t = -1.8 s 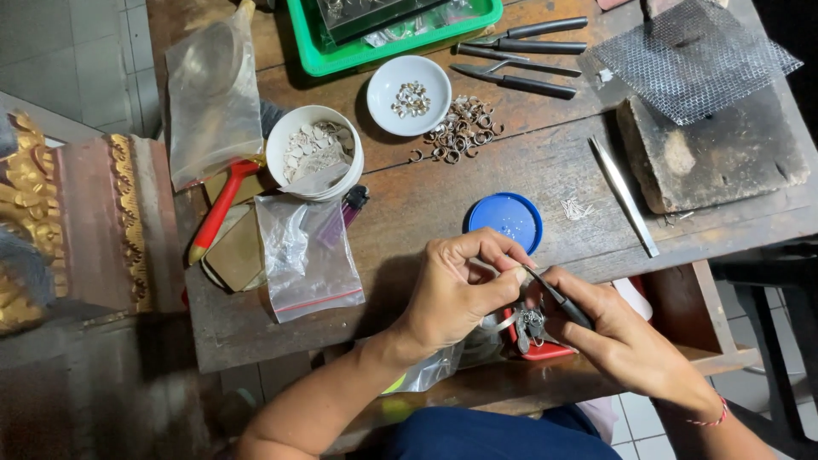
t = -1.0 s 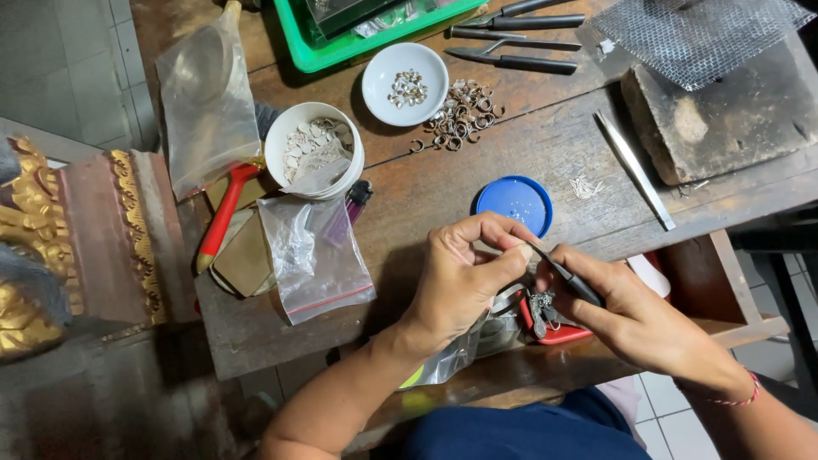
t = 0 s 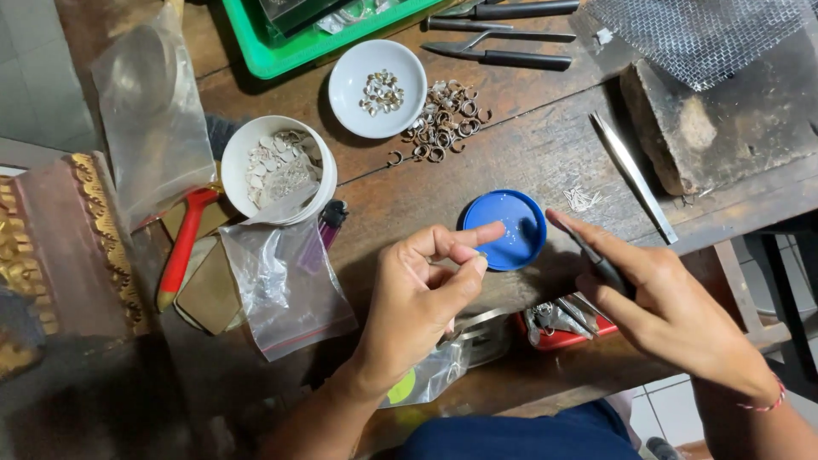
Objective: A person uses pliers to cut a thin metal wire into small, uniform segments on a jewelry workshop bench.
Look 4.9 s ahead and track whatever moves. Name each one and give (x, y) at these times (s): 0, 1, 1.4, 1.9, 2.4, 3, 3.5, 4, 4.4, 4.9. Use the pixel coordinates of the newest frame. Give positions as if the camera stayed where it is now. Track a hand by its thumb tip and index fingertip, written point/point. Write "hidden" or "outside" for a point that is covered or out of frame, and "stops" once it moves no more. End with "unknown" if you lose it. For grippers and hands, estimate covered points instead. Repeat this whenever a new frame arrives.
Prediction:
black-handled metal snips: (601, 263) (529, 370) hidden hidden hidden hidden hidden hidden hidden hidden
dark flat-nose pliers: hidden hidden hidden (605, 337) (596, 265) (641, 274) hidden hidden hidden (597, 295)
thin silver metal strip: (482, 254) (463, 224) (506, 251) (472, 225) (489, 229) (501, 261) (504, 266) (493, 253) (502, 250) (504, 245)
left hand: (482, 262)/(462, 280) (458, 232)/(455, 245) (501, 255)/(500, 268) (470, 233)/(465, 243) (489, 240)/(484, 243) (505, 265)/(494, 267) (508, 271)/(485, 278) (496, 259)/(480, 266) (502, 259)/(491, 264) (504, 255)/(498, 258)
right hand: (597, 285)/(547, 213) (525, 379)/(486, 332) (522, 365)/(504, 354) (582, 354)/(540, 307) (563, 279)/(553, 273) (584, 294)/(589, 311) (585, 298)/(598, 315) (583, 303)/(595, 322) (582, 293)/(607, 306) (559, 303)/(556, 289)

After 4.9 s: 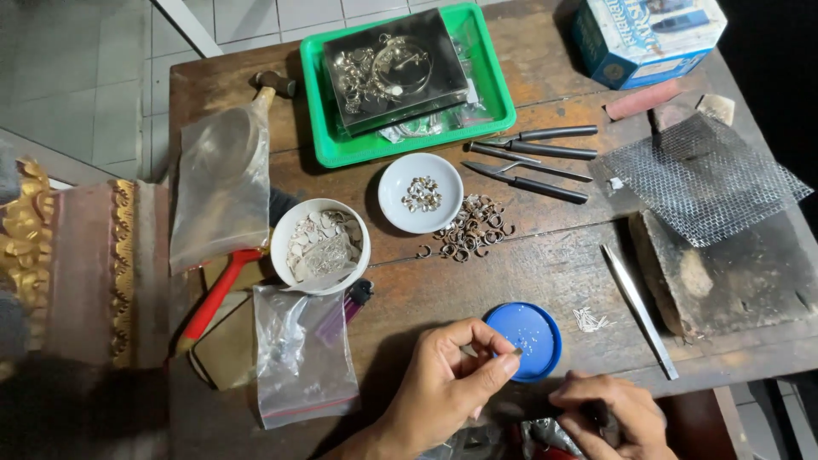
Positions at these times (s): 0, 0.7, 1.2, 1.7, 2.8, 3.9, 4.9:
dark flat-nose pliers: (598, 417) (595, 423) (579, 433) (581, 434) (597, 447) outside outside
thin silver metal strip: (516, 351) (535, 374) (531, 375) (529, 390) (551, 420) (554, 450) outside
left hand: (515, 361)/(509, 363) (537, 383)/(528, 386) (531, 386)/(524, 389) (526, 396)/(521, 406) (542, 427)/(543, 432) (546, 446)/(543, 446) outside
right hand: (561, 417)/(559, 402) (563, 445)/(547, 409) (555, 449)/(532, 409) (556, 453)/(538, 416) outside/(543, 430) outside outside

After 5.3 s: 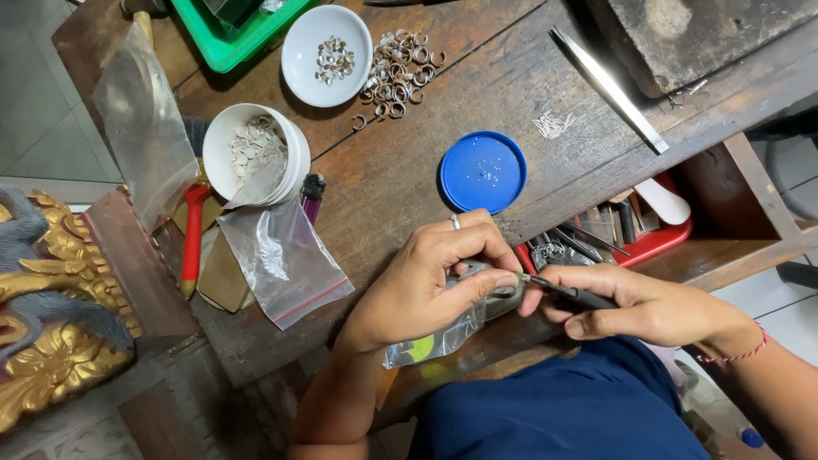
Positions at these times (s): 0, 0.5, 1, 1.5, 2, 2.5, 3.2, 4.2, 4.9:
dark flat-nose pliers: (575, 295) (580, 295) (578, 293) (578, 292) (578, 293) (576, 301) (574, 296) (578, 289) (580, 275)
right hand: (566, 328)/(527, 318) (569, 319)/(525, 302) (567, 316)/(524, 304) (565, 315)/(524, 304) (565, 314)/(525, 309) (581, 337)/(541, 336) (571, 329)/(534, 330) (576, 307)/(529, 308) (579, 291)/(535, 280)

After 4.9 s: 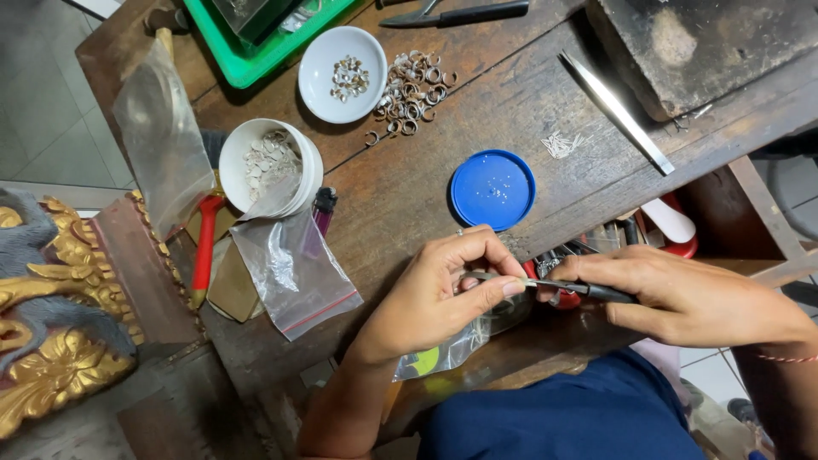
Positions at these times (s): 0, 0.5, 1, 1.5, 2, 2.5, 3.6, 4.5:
dark flat-nose pliers: (588, 290) (563, 244) (593, 229) (604, 218) (607, 212) (591, 224) (614, 213) (590, 252)
thin silver metal strip: (527, 282) (508, 258) hidden hidden hidden hidden (486, 235) (498, 228)
left hand: (520, 281)/(518, 285) (502, 264)/(496, 263) (505, 273)/(500, 272) (513, 284)/(510, 280) (535, 283)/(530, 272) (488, 241)/(485, 246) (484, 239)/(484, 242) (497, 235)/(494, 244)
right hand: (587, 306)/(543, 294) (530, 277)/(528, 266) (557, 262)/(558, 258) (572, 267)/(566, 249) (575, 248)/(579, 242) (554, 251)/(535, 204) (579, 251)/(562, 221) (580, 285)/(552, 255)

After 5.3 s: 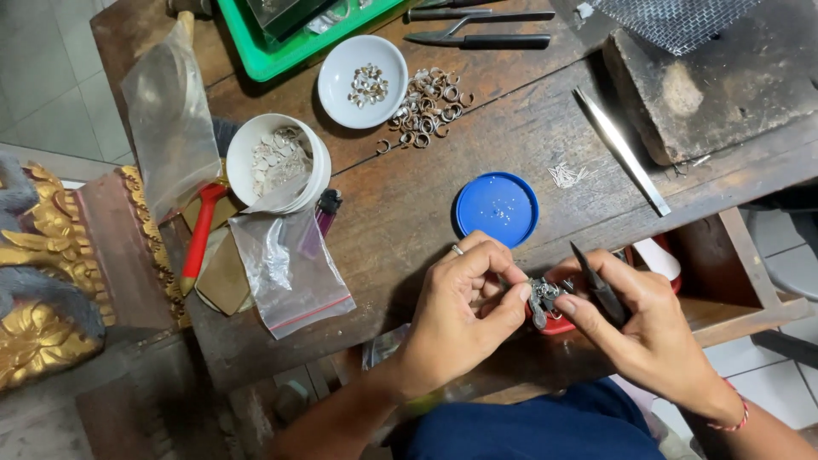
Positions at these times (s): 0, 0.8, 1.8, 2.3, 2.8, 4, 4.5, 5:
dark flat-nose pliers: (599, 287) (566, 272) (632, 233) (632, 218) (633, 218) (504, 341) hidden hidden
thin silver metal strip: (530, 282) (533, 288) (468, 229) (471, 235) (469, 239) (423, 228) (382, 197) (483, 220)
left hand: (524, 286)/(521, 290) (531, 294)/(526, 290) (465, 232)/(461, 243) (468, 237)/(464, 245) (465, 242)/(464, 245) (425, 233)/(429, 242) (390, 206)/(391, 213) (481, 230)/(482, 230)
right hand: (559, 300)/(556, 281) (544, 290)/(569, 297) (596, 237)/(597, 245) (587, 231)/(592, 237) (591, 229)/(592, 237) (499, 345)/(482, 315) (522, 349)/(491, 299) (596, 316)/(549, 292)

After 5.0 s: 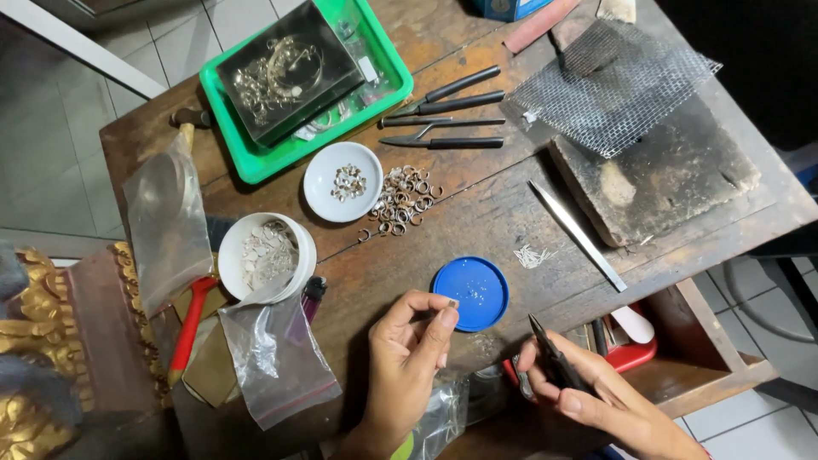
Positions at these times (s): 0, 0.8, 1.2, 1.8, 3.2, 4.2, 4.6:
black-handled metal snips: (557, 362) (545, 365) (548, 377) (542, 383) (535, 379) stops
thin silver metal strip: (452, 304) (467, 327) (466, 330) (489, 358) (483, 352) stops
left hand: (450, 314)/(452, 313) (468, 333)/(459, 345) (466, 337)/(462, 344) (489, 365)/(484, 370) (483, 359)/(480, 364) stops
right hand: (558, 397)/(518, 369) (524, 381)/(505, 360) (531, 393)/(507, 363) (542, 402)/(513, 366) (536, 403)/(504, 376) (536, 402)/(501, 373) (525, 404)/(499, 378)

